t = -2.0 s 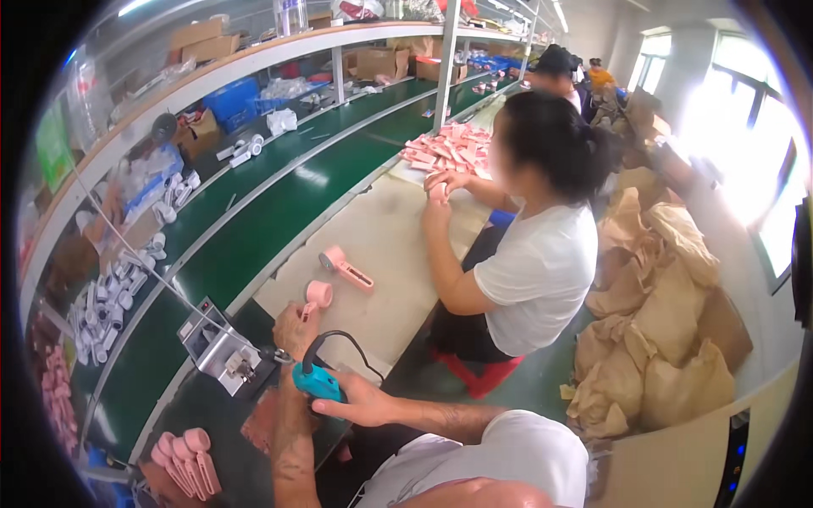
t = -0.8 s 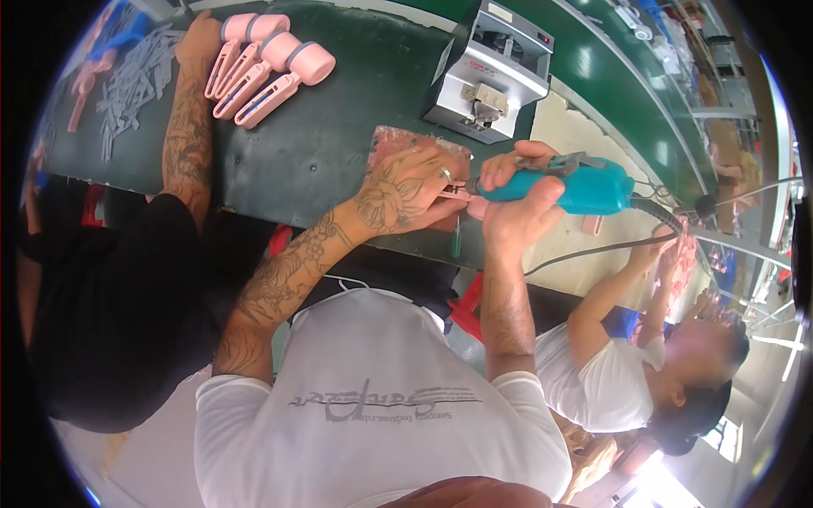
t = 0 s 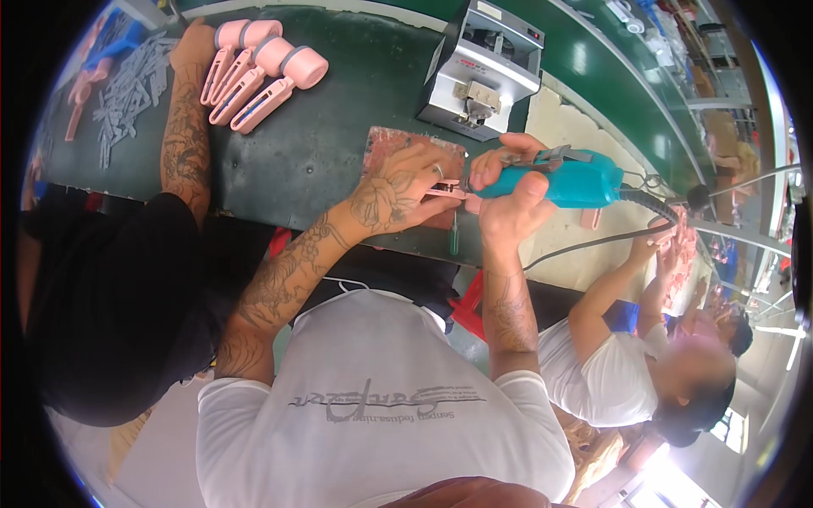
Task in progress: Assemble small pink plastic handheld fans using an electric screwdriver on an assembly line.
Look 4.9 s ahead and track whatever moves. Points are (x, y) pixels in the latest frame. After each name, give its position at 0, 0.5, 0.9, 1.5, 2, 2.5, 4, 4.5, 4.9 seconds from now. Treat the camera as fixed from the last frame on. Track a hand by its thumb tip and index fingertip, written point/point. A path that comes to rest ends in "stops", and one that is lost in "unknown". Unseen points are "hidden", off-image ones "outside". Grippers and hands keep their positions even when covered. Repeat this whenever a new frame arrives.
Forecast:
teal electric screwdriver: (559, 180) (563, 91) (550, 92) (543, 127) (558, 117) (546, 91) (571, 280) (548, 279) (559, 284)
pink handheld fan: (460, 196) (460, 184) (460, 169) (457, 172) (462, 172) (459, 171) (334, 89) (249, 68) (249, 68)
pink handheld fan: (591, 217) (591, 217) (591, 217) (591, 217) (591, 217) (591, 217) (591, 217) (534, 147) (519, 161)
left hand: (458, 200)/(448, 179) (455, 198)/(452, 166) (453, 183)/(453, 154) (454, 185)/(452, 155) (452, 183)/(453, 154) (444, 175)/(454, 153) (317, 104)/(324, 90) (530, 207)/(530, 178) (510, 200)/(516, 176)
right hand: (539, 185)/(501, 139) (542, 71)/(522, 63) (519, 76)/(504, 80) (512, 113)/(496, 117) (527, 95)/(512, 92) (516, 77)/(501, 80) (564, 292)/(531, 242) (530, 294)/(507, 245) (542, 296)/(519, 248)

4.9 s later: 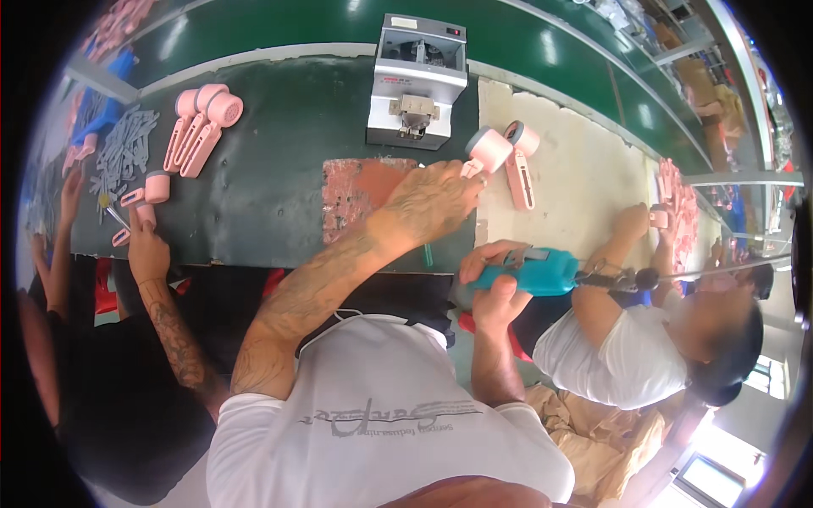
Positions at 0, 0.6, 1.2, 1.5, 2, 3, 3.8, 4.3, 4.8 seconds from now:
teal electric screwdriver: (528, 273) (523, 183) (464, 70) (467, 85) (477, 115) (467, 83) (490, 139) (481, 147) (500, 177)
pink handheld fan: (479, 160) (418, 203) (416, 179) (412, 178) (413, 181) (417, 183) (415, 181) (414, 182) (410, 200)
left hand: (473, 201)/(475, 175) (417, 205)/(417, 190) (415, 193)/(413, 168) (412, 199)/(410, 170) (400, 201)/(411, 170) (400, 183)/(412, 168) (400, 184)/(410, 170) (401, 185)/(410, 170) (386, 205)/(392, 188)
right hand: (507, 288)/(484, 245) (503, 186)/(474, 146) (427, 65)/(425, 69) (429, 79)/(426, 88) (440, 109)/(436, 112) (428, 74)/(429, 81) (452, 135)/(444, 129) (440, 149)/(439, 150) (474, 181)/(450, 165)

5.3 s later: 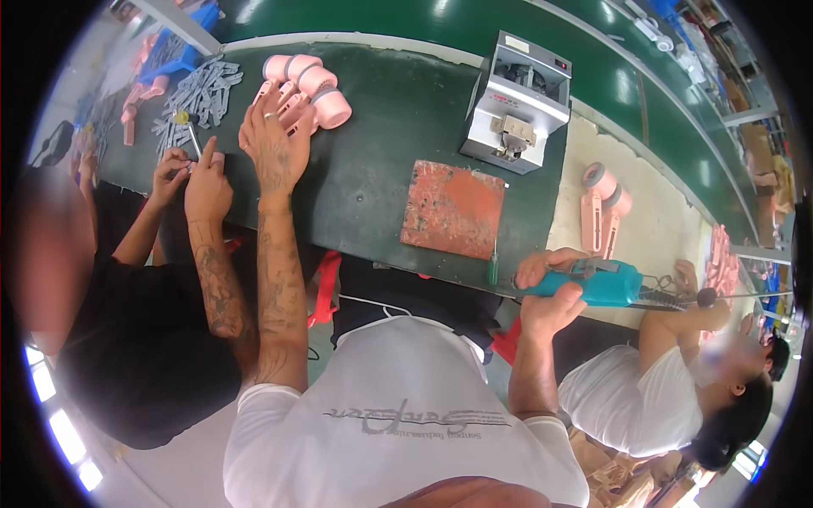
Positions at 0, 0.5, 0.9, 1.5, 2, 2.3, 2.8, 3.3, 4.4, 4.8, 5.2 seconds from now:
teal electric screwdriver: (587, 283) (583, 292) (587, 294) (592, 262) (625, 173) (581, 115) (581, 149) (569, 156) (588, 172) (575, 179) (575, 187)
pink handheld fan: (306, 91) (304, 81) (287, 92) stops
pink handheld fan: (315, 117) (294, 109) (202, 168) stops
pink handheld fan: (593, 202) (593, 202) (602, 204) (549, 219) (502, 206) (498, 202) (496, 197) (491, 196) (490, 195) (492, 194) (485, 201)
left hand: (309, 112)/(287, 91) (284, 77)/(285, 60) (587, 240)/(587, 213) (521, 228)/(527, 205) (494, 217)/(492, 195) (496, 216)/(495, 189) (495, 212)/(493, 187) (495, 212)/(483, 185) (486, 203)/(493, 185) (487, 203)/(490, 187) (484, 210)/(492, 194)
right hand: (577, 297)/(553, 252) (564, 305)/(545, 260) (567, 309)/(548, 264) (572, 254)/(562, 238) (615, 164)/(580, 136) (552, 96)/(541, 98) (549, 136)/(535, 135) (534, 144)/(526, 153) (552, 154)/(540, 150) (539, 168)/(531, 168) (546, 178)/(535, 181)

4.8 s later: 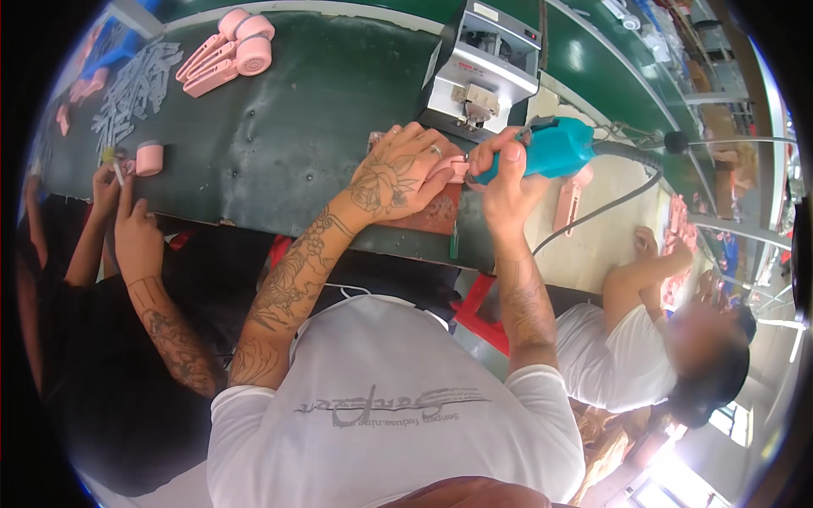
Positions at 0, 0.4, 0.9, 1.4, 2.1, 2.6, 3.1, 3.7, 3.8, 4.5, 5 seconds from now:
teal electric screwdriver: (542, 150) (541, 158) (571, 276) (563, 305) (596, 209) (546, 91) (552, 128) (537, 118) (538, 116) (567, 133) (544, 156)
pink handheld fan: (456, 168) (451, 176) (253, 98) (125, 177) stops
pink handheld fan: (570, 196) (570, 196) (570, 196) (583, 193) (479, 191) (458, 174) (456, 171) (450, 168) (452, 170) (458, 173) (451, 173)
left hand: (444, 174)/(446, 157) (441, 182)/(449, 164) (245, 106)/(243, 71) (581, 214)/(561, 190) (447, 188)/(452, 168) (451, 188)/(454, 159) (451, 186)/(451, 159) (450, 184)/(445, 159) (450, 184)/(445, 160) (444, 182)/(450, 158) (445, 175)/(449, 162)
right hand: (505, 138)/(494, 138) (511, 148)/(496, 150) (563, 284)/(541, 243) (544, 318)/(525, 273) (583, 211)/(545, 164) (513, 72)/(501, 75) (516, 113)/(503, 108) (505, 108)/(493, 118) (506, 105)/(494, 113) (534, 111)/(515, 109) (509, 143)/(494, 141)

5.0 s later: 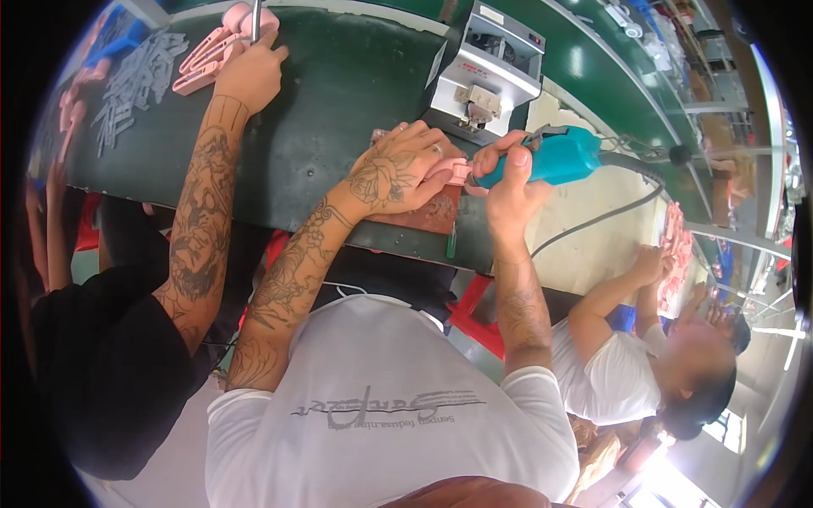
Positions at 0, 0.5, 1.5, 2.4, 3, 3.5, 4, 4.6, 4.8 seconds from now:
teal electric screwdriver: (546, 157) (547, 156) (552, 129) (540, 138) stops
pink handheld fan: (455, 170) (458, 176) (176, 132) stops
left hand: (447, 174)/(452, 161) (450, 181)/(455, 169) (353, 98)/(353, 81) (346, 99)/(346, 83) stops
right hand: (513, 143)/(497, 142) (524, 149)/(504, 148) (519, 117)/(529, 108) (501, 127)/(517, 106) (497, 126)/(492, 117) (498, 126)/(511, 110) (496, 127)/(493, 121) stops

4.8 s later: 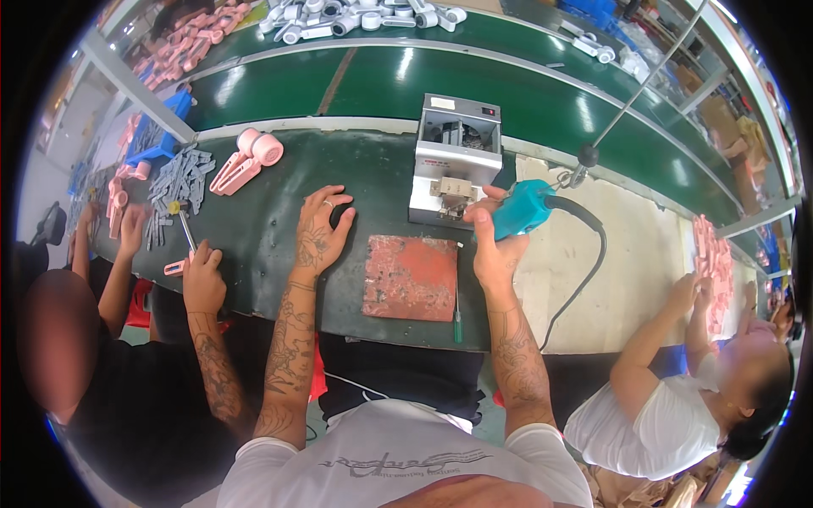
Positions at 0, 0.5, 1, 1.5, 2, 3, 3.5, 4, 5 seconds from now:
right hand: (477, 211)/(475, 209) (478, 209)/(475, 211) (473, 213)/(484, 194) (469, 215)/(481, 196) (468, 215)/(478, 204) (466, 216)/(471, 214) (467, 215)/(475, 203) (466, 216)/(471, 213) (465, 216)/(470, 213)

